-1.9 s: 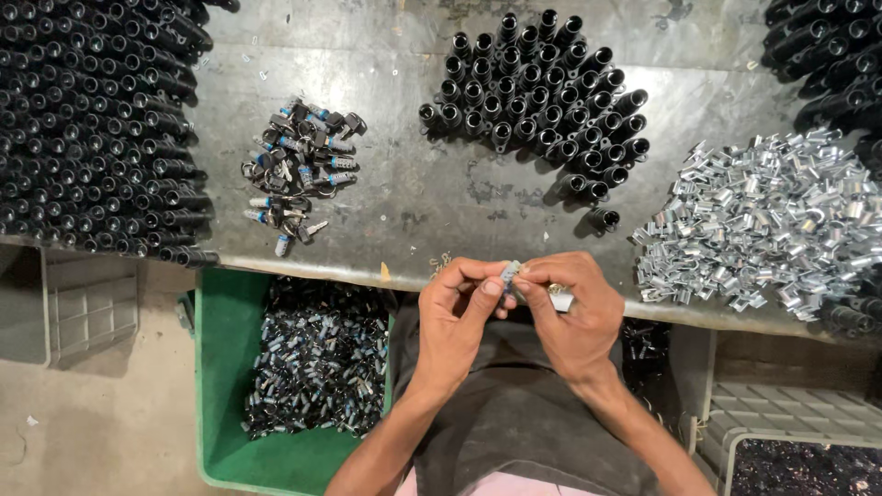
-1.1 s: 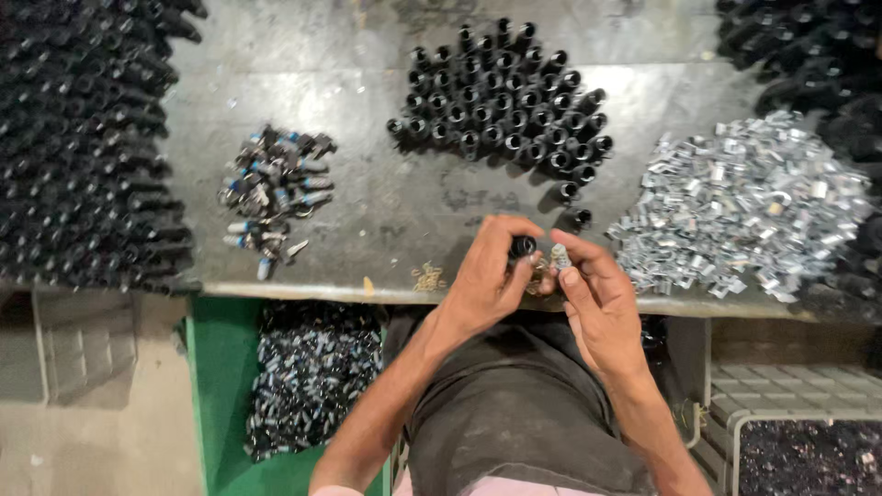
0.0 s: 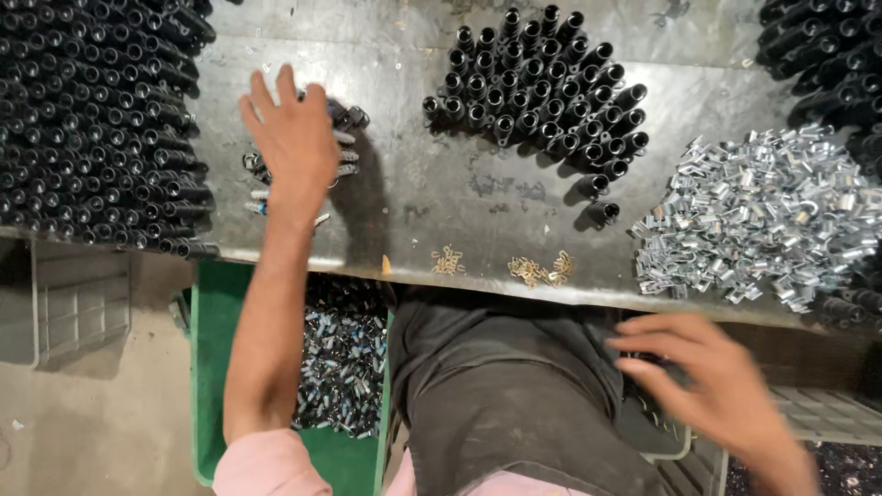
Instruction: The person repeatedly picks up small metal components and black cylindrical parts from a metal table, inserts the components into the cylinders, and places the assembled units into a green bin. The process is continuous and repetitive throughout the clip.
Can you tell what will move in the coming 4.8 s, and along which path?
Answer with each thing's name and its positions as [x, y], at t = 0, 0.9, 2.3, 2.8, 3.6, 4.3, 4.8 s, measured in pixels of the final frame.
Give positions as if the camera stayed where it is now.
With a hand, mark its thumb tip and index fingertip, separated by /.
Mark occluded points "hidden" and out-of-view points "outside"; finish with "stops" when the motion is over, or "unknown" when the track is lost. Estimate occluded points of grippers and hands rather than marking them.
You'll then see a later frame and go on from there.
silver and blue lock core with key: hidden [496, 271] [575, 276] hidden hidden hidden hidden
black cylindrical housing: [605, 214] [605, 214] [545, 272] hidden hidden hidden hidden
silver and blue lock core with key: hidden [370, 169] [370, 169] [370, 169] [347, 143] [448, 253] [511, 267]
left hand: [323, 120]/[319, 81] [482, 272]/[494, 266] [555, 285]/[565, 265] [526, 279]/[547, 263] [353, 150]/[354, 133] [433, 259]/[444, 247] [497, 277]/[505, 264]
right hand: [632, 372]/[627, 344] [537, 285]/[542, 277] [586, 283]/[588, 265] [550, 293]/[555, 285] [517, 313]/[516, 282] [497, 285]/[493, 275] [527, 270]/[536, 262]

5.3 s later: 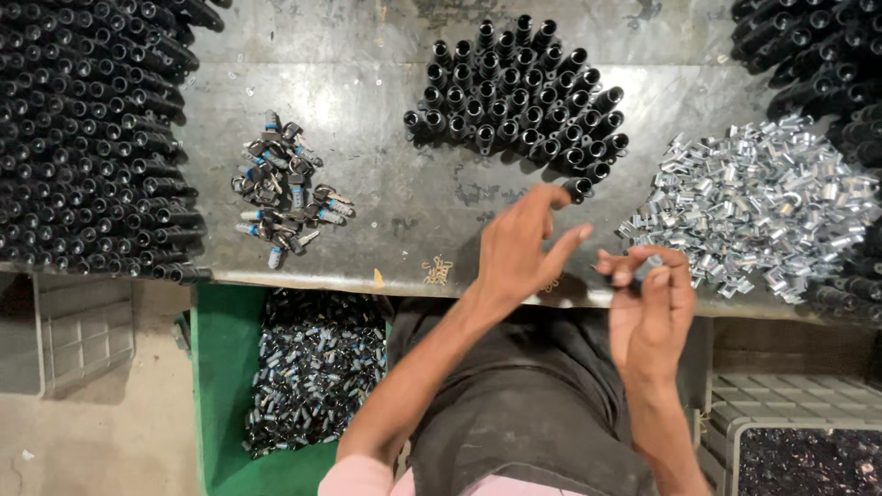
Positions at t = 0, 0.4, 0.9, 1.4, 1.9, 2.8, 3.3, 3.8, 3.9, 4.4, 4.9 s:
silver and blue lock core with key: [645, 267] [582, 256] hidden hidden hidden hidden hidden hidden hidden hidden hidden
black cylindrical housing: [579, 189] [545, 247] hidden hidden hidden hidden hidden hidden hidden hidden hidden
silver and blue lock core with key: hidden hidden hidden [327, 215] [340, 217] [481, 278] [484, 270] [503, 272] [511, 275] [499, 249] [482, 267]
black cylindrical housing: [413, 121] [413, 121] [413, 121] [413, 121] [413, 121] [413, 121] [413, 121] [413, 121] [413, 121] [398, 183] [408, 200]
left hand: [580, 234]/[560, 211] [542, 259]/[550, 233] [520, 283]/[528, 270] [499, 329]/[487, 311] [331, 215]/[341, 204] [467, 265]/[481, 277] [470, 262]/[485, 263] [493, 286]/[492, 284] [492, 267]/[485, 269] [414, 187]/[403, 167] [455, 276]/[453, 244]
right hand: [655, 273]/[634, 260] [591, 272]/[577, 244] [533, 288]/[544, 284] [661, 364]/[659, 320] [431, 315]/[421, 290] [500, 283]/[506, 272] [504, 278]/[512, 271] [510, 275]/[511, 263] [519, 271]/[506, 266] [508, 264]/[497, 234] [500, 276]/[512, 262]

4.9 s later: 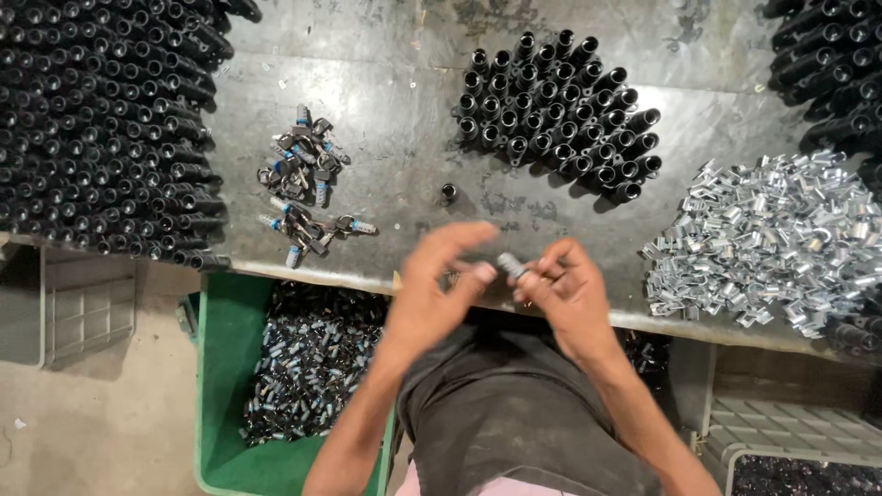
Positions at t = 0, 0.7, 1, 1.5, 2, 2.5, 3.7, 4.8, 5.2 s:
silver and blue lock core with key: [511, 266] [442, 266] [460, 274] [443, 266] [486, 293] [497, 301] [507, 309] [459, 285] [489, 288]
left hand: [485, 272]/[485, 240] [436, 261]/[454, 247] [455, 280]/[466, 261] [436, 274]/[446, 254] [479, 302]/[487, 284] [488, 305]/[503, 295] [499, 310]/[515, 298] [442, 289]/[454, 280] [473, 296]/[486, 288]
right hand: [527, 276]/[539, 264] [500, 300]/[508, 248] [503, 317]/[504, 308] [510, 315]/[509, 288] [503, 315]/[511, 313] [507, 314]/[518, 314] [518, 321]/[531, 320] [495, 304]/[490, 291] [508, 285]/[515, 275]

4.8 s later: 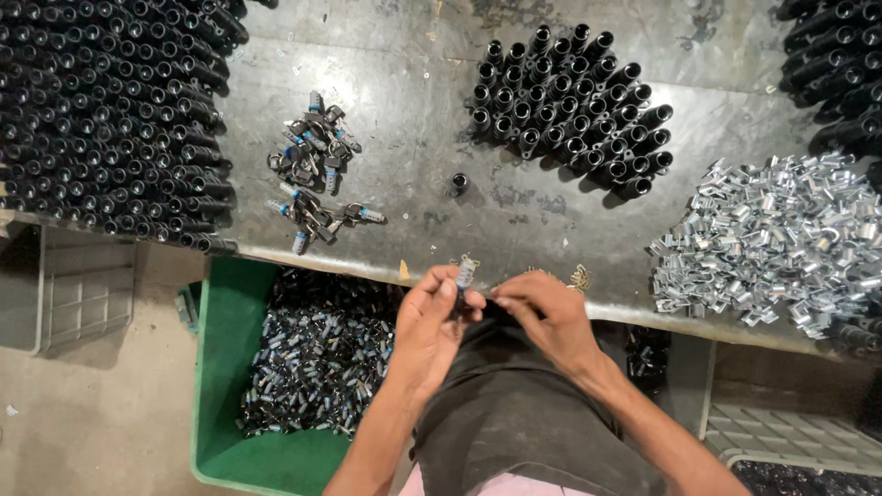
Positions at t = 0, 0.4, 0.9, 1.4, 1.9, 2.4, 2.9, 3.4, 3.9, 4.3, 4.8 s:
silver and blue lock core with key: [464, 277] [496, 281] [522, 282] [530, 247] hidden hidden hidden hidden hidden hidden hidden
black cylindrical housing: [459, 183] [459, 183] [459, 183] [501, 230] [523, 263] hidden hidden hidden hidden hidden hidden
silver and blue lock core with key: hidden hidden hidden hidden hidden hidden hidden [315, 104] [410, 235] [492, 257] [599, 250]
black cylindrical housing: hidden hidden hidden hidden hidden hidden hidden hidden hidden [504, 113] [487, 155]
left hand: [446, 282]/[458, 273] [478, 289]/[491, 281] [512, 293]/[509, 283] [501, 239]/[508, 213] [506, 271]/[528, 254] [438, 275]/[466, 243] [318, 204]/[312, 200] [320, 113]/[310, 97] [411, 242]/[423, 225] [477, 263]/[493, 257] [503, 172]/[493, 155]
right hand: [499, 298]/[494, 285] [514, 277]/[521, 268] [526, 287]/[514, 268] [540, 257]/[527, 230] [525, 274]/[535, 265] [663, 360]/[651, 342] [535, 294]/[545, 265] [490, 308]/[515, 259] [523, 280]/[515, 264] [509, 264]/[519, 254] [605, 256]/[577, 242]

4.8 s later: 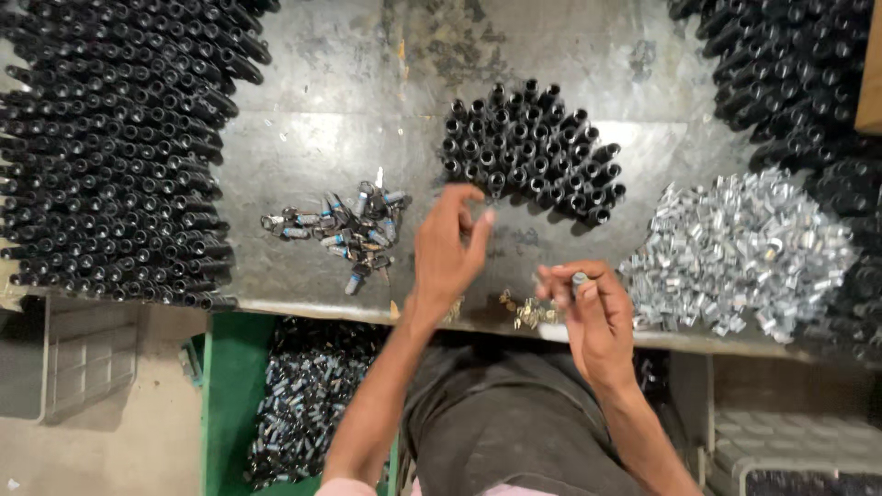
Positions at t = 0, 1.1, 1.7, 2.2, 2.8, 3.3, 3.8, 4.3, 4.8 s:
silver and blue lock core with key: [580, 281] [512, 310] hidden hidden hidden hidden hidden hidden hidden
black cylindrical housing: [473, 204] [500, 316] [659, 390] hidden hidden hidden hidden hidden hidden
silver and blue lock core with key: hidden hidden hidden [382, 235] [485, 310] [506, 316] [553, 297] [509, 288] hidden
black cylindrical housing: [452, 168] [452, 168] [452, 168] [452, 168] [452, 168] [452, 168] [450, 175] [491, 281] [488, 300]
left hand: [489, 217]/[479, 203] [502, 310]/[517, 295] [561, 387]/[563, 341] [387, 239]/[375, 228] [471, 310]/[483, 299] [486, 320]/[474, 306] [462, 173]/[448, 162] [497, 288]/[515, 267] [484, 304]/[506, 287]
right hand: [586, 286]/[560, 276] [518, 321]/[532, 309] [680, 395]/[678, 356] [495, 310]/[508, 286] [518, 316]/[521, 307] [511, 318]/[496, 303] [546, 296]/[534, 286] [518, 300]/[516, 284] [500, 308]/[513, 303]

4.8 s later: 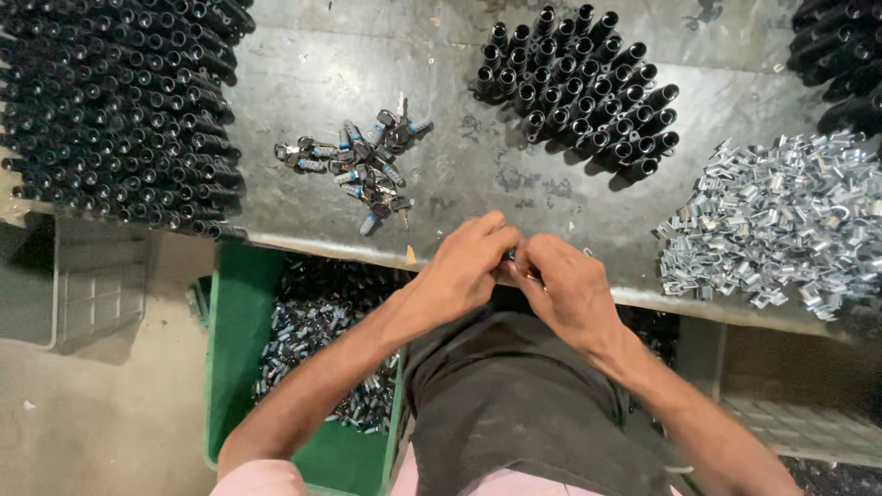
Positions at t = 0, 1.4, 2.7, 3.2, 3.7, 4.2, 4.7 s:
silver and blue lock core with key: hidden hidden [429, 206] [437, 216] [445, 222] [499, 270] [514, 268]
left hand: [500, 263]/[525, 246] [517, 264]/[525, 261] [430, 217]/[428, 198] [437, 228]/[438, 211] [446, 235]/[450, 213] [484, 274]/[500, 267] [505, 281]/[511, 269]
right hand: [517, 269]/[533, 263] [594, 296]/[583, 299] [510, 290]/[513, 248] [524, 292]/[521, 269] [503, 301]/[506, 255] [539, 283]/[527, 263] [527, 274]/[538, 267]

